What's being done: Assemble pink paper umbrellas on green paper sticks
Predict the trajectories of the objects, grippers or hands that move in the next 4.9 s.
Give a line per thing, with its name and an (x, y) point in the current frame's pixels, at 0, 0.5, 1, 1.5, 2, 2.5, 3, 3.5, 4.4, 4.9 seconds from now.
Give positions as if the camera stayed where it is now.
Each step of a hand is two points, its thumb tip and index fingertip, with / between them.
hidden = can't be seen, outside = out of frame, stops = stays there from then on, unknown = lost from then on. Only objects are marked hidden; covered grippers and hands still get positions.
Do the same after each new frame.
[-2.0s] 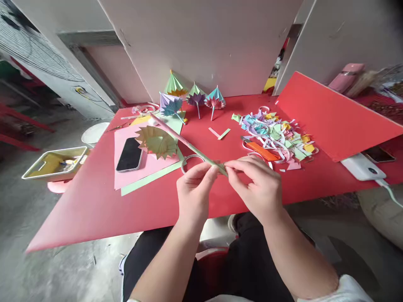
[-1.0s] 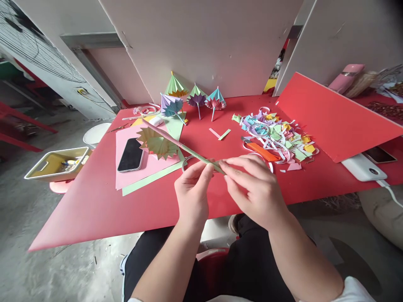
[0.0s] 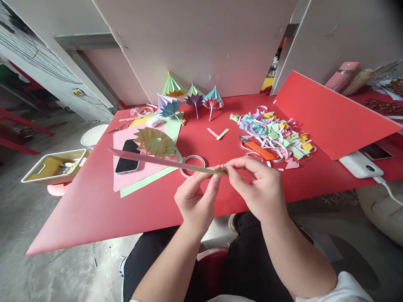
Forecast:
green paper stick with pink tip: (191, 168) (193, 159) (197, 158) (188, 157) (183, 155) (182, 154) (180, 153) (182, 153) (188, 153) (187, 154)
left hand: (217, 176)/(221, 168) (208, 167)/(210, 162) (208, 165)/(210, 162) (197, 161)/(196, 159) (191, 158)/(193, 157) (189, 158)/(191, 156) (189, 156)/(190, 155) (191, 158)/(193, 155) (194, 158)/(194, 157) (196, 160)/(194, 162)
right hand: (230, 169)/(225, 169) (242, 157)/(241, 155) (248, 158)/(235, 160) (241, 159)/(226, 156) (238, 155)/(229, 150) (231, 152)/(226, 152) (232, 153)/(228, 142) (244, 142)/(237, 145) (207, 173)/(206, 181) (206, 176)/(201, 180)

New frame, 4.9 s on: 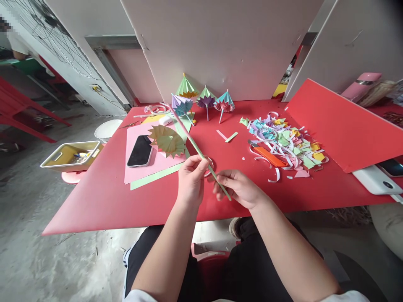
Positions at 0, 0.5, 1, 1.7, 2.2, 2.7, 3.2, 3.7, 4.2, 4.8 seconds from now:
green paper stick with pink tip: (200, 153) (204, 148) (210, 156) (205, 153) (214, 154) (233, 166) (235, 171) (218, 174) (240, 144) (246, 157)
left hand: (209, 159)/(206, 161) (208, 159)/(206, 159) (213, 162)/(218, 165) (213, 162)/(216, 167) (216, 162)/(219, 168) (233, 172)/(233, 176) (236, 178)/(236, 184) (220, 174)/(226, 184) unknown
right hand: (217, 176)/(210, 180) (215, 174)/(209, 175) (220, 182)/(214, 190) (217, 178)/(213, 178) (221, 177)/(216, 183) (234, 158)/(232, 158) (240, 155)/(237, 156) (223, 164)/(218, 154) (233, 139)/(225, 141) (227, 142)/(220, 140)

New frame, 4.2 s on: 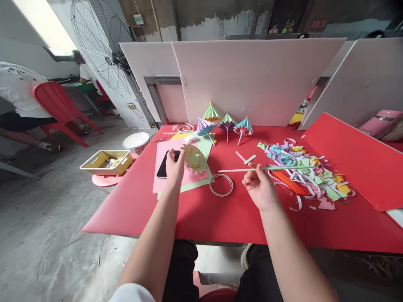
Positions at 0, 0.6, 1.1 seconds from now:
green paper stick with pink tip: (266, 169) (272, 182) (244, 183)
pink and green pleated umbrella canopy: (195, 159) (194, 159) (224, 167)
right hand: (260, 164)/(251, 165) (254, 166)/(247, 163) (236, 173)/(235, 164)

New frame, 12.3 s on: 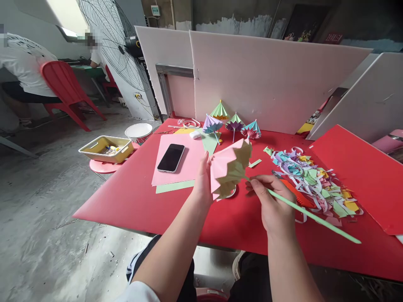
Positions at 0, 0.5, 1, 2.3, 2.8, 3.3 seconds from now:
green paper stick with pink tip: (283, 200) (270, 203) (271, 210) (245, 177) (231, 175) (214, 186)
pink and green pleated umbrella canopy: (230, 169) (224, 169) (223, 170) (210, 163) (205, 166) (199, 168)
left hand: (209, 151)/(224, 153) (209, 153)/(222, 154) (209, 158)/(213, 161) (194, 147)/(208, 151) (194, 150)/(197, 150) (191, 146)/(191, 153)
right hand: (254, 180)/(253, 180) (245, 189)/(249, 188) (243, 192)/(245, 191) (259, 182)/(257, 179) (250, 183)/(247, 178) (250, 180)/(244, 176)

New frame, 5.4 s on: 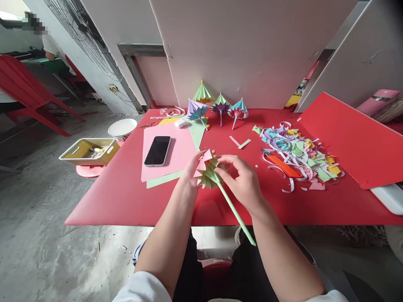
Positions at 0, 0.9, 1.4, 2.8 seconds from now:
pink and green pleated umbrella canopy: (207, 169) (209, 172) (206, 170) (207, 160)
right hand: (220, 168)/(219, 162) (220, 170)/(209, 157) (215, 179)/(211, 173) (215, 169)/(212, 156)

